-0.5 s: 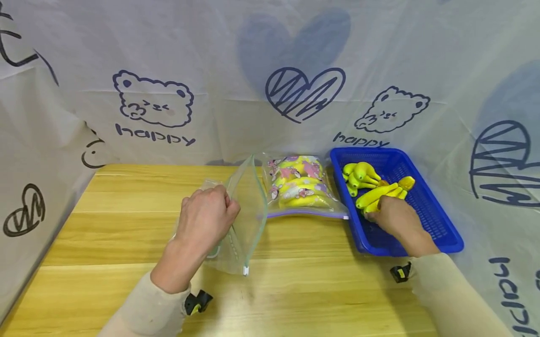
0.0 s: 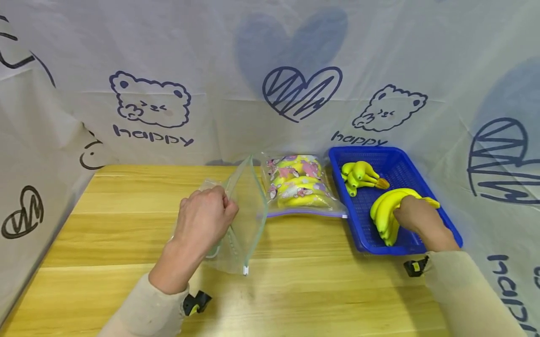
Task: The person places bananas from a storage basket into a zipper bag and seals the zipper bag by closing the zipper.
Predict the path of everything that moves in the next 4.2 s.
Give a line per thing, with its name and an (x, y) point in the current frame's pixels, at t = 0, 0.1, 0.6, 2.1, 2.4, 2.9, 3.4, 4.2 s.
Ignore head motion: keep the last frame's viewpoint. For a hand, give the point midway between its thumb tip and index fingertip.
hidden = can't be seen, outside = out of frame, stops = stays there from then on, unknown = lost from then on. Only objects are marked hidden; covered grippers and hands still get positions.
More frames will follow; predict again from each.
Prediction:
clear zipper bag with green print: (236, 223) (236, 223) (235, 224) (230, 222) (227, 221) (227, 221) (222, 225) (215, 214)
bunch of yellow bananas: (395, 212) (394, 212) (388, 205) (398, 191) (387, 184) (326, 190) (263, 230) (277, 223)
left hand: (225, 206) (225, 207) (223, 208) (219, 206) (217, 203) (218, 200) (225, 201) (241, 216)
right hand: (389, 212) (386, 208) (383, 210) (386, 195) (378, 189) (327, 197) (277, 232) (269, 214)

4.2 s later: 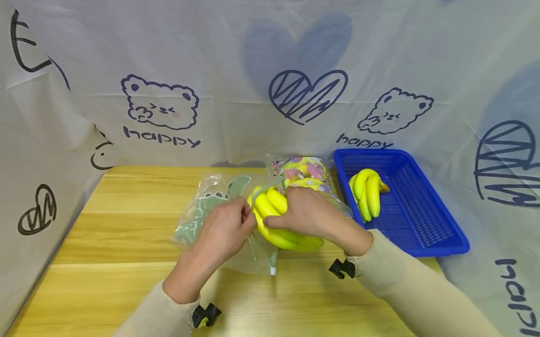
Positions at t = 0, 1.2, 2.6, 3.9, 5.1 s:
clear zipper bag with green print: (221, 213) (236, 205) (259, 201) (256, 221) (250, 223)
bunch of yellow bananas: (283, 223) (276, 213) (269, 196) (260, 214) (247, 223)
left hand: (247, 216) (258, 239) (264, 239) (249, 206) (223, 214)
right hand: (275, 215) (275, 193) (265, 189) (258, 199) (284, 200)

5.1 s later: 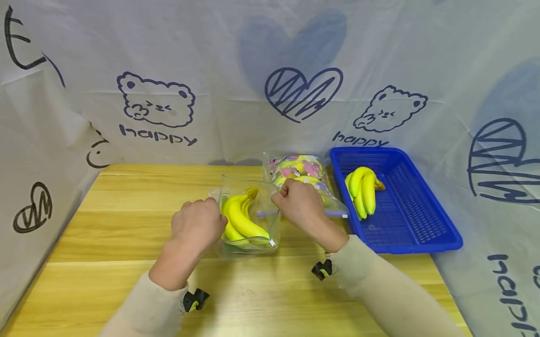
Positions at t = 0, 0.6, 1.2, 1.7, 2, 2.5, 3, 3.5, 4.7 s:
clear zipper bag with green print: (246, 220) (249, 201) (242, 217) (241, 220) (242, 215) (243, 200) (241, 214) (241, 217) (243, 218)
bunch of yellow bananas: (243, 220) (247, 203) (240, 222) (242, 224) (245, 220) (245, 206) (241, 220) stops
left hand: (219, 212) (214, 181) (217, 195) (212, 212) (215, 187) (219, 165) (216, 178) (216, 197) (219, 199)
right hand: (280, 197) (280, 179) (277, 193) (277, 198) (274, 195) (279, 190) (281, 199) (281, 194) (284, 194)

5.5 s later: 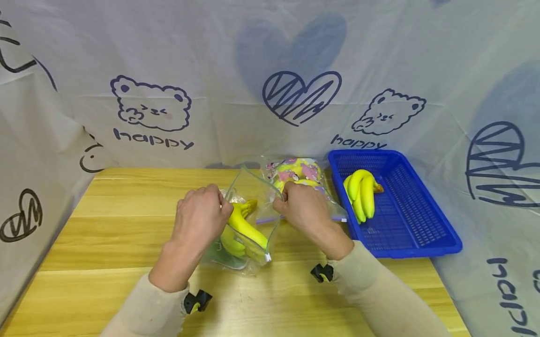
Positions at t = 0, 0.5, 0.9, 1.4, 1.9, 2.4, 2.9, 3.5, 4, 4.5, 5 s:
bunch of yellow bananas: (241, 229) (242, 231) (241, 232) (242, 231) (242, 232) (242, 232) (243, 231) (242, 232) (241, 231) (243, 232) (239, 244)
bunch of yellow bananas: (361, 194) (361, 194) (361, 194) (361, 193) (361, 194) (365, 201) (370, 206) (371, 203) (372, 182) (327, 192) (282, 222)
left hand: (218, 206) (221, 207) (221, 207) (223, 207) (225, 207) (225, 208) (226, 208) (225, 208) (223, 207) (226, 207) (232, 205)
right hand: (281, 200) (289, 197) (319, 185) (359, 175) (357, 180) (362, 188) (367, 196) (365, 193) (365, 183) (325, 186) (276, 208)

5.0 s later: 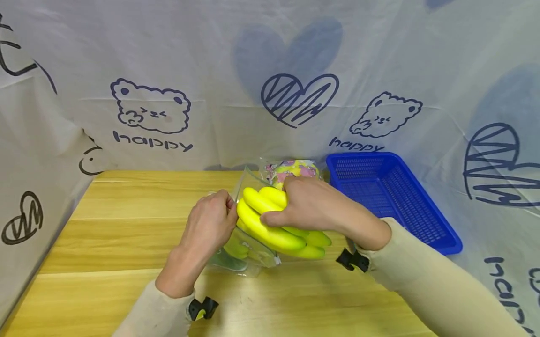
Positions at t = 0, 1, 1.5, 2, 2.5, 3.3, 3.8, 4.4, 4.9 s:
clear zipper bag with green print: (242, 234) (242, 233) (243, 231) (241, 226) (242, 222) (258, 218) (255, 218) (256, 220) (260, 215)
bunch of yellow bananas: (238, 245) (238, 246) (242, 247) (239, 240) (235, 238) (255, 235) (251, 242) (253, 242) (255, 239)
bunch of yellow bananas: (280, 223) (264, 221) (252, 212) (245, 205) (244, 207) (255, 201) (255, 210) (256, 216) (258, 211)
left hand: (231, 207) (229, 205) (233, 210) (229, 200) (221, 201) (235, 185) (236, 183) (237, 181) (207, 168)
right hand: (274, 210) (255, 211) (244, 196) (243, 196) (273, 209) (266, 170) (263, 172) (279, 204) (296, 191)

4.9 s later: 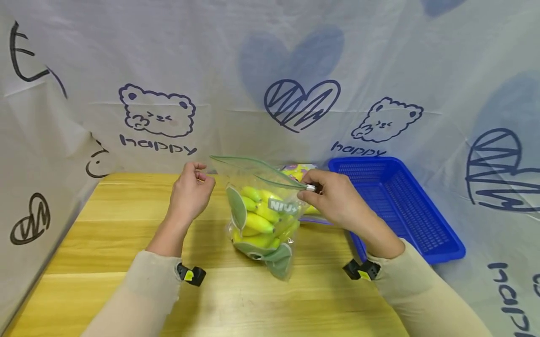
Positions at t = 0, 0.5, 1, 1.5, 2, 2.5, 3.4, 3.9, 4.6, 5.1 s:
clear zipper bag with green print: (262, 217) (263, 212) (249, 210) (242, 219) (244, 220) (244, 221) (249, 227) stops
bunch of yellow bananas: (257, 241) (259, 242) (249, 246) (241, 251) (241, 251) (240, 250) (244, 247) (242, 251) (251, 253) (254, 249)
bunch of yellow bananas: (260, 213) (262, 212) (253, 211) (247, 221) (247, 220) (246, 218) (251, 226) (250, 225) (243, 234) (252, 228)
left hand: (210, 171) (208, 171) (187, 186) (189, 190) (191, 188) (232, 186) (280, 187) (262, 185) (256, 196) (267, 190)
right hand: (298, 193) (308, 185) (307, 175) (291, 182) (293, 186) (288, 185) (284, 188) (289, 185) (281, 184) (285, 189)

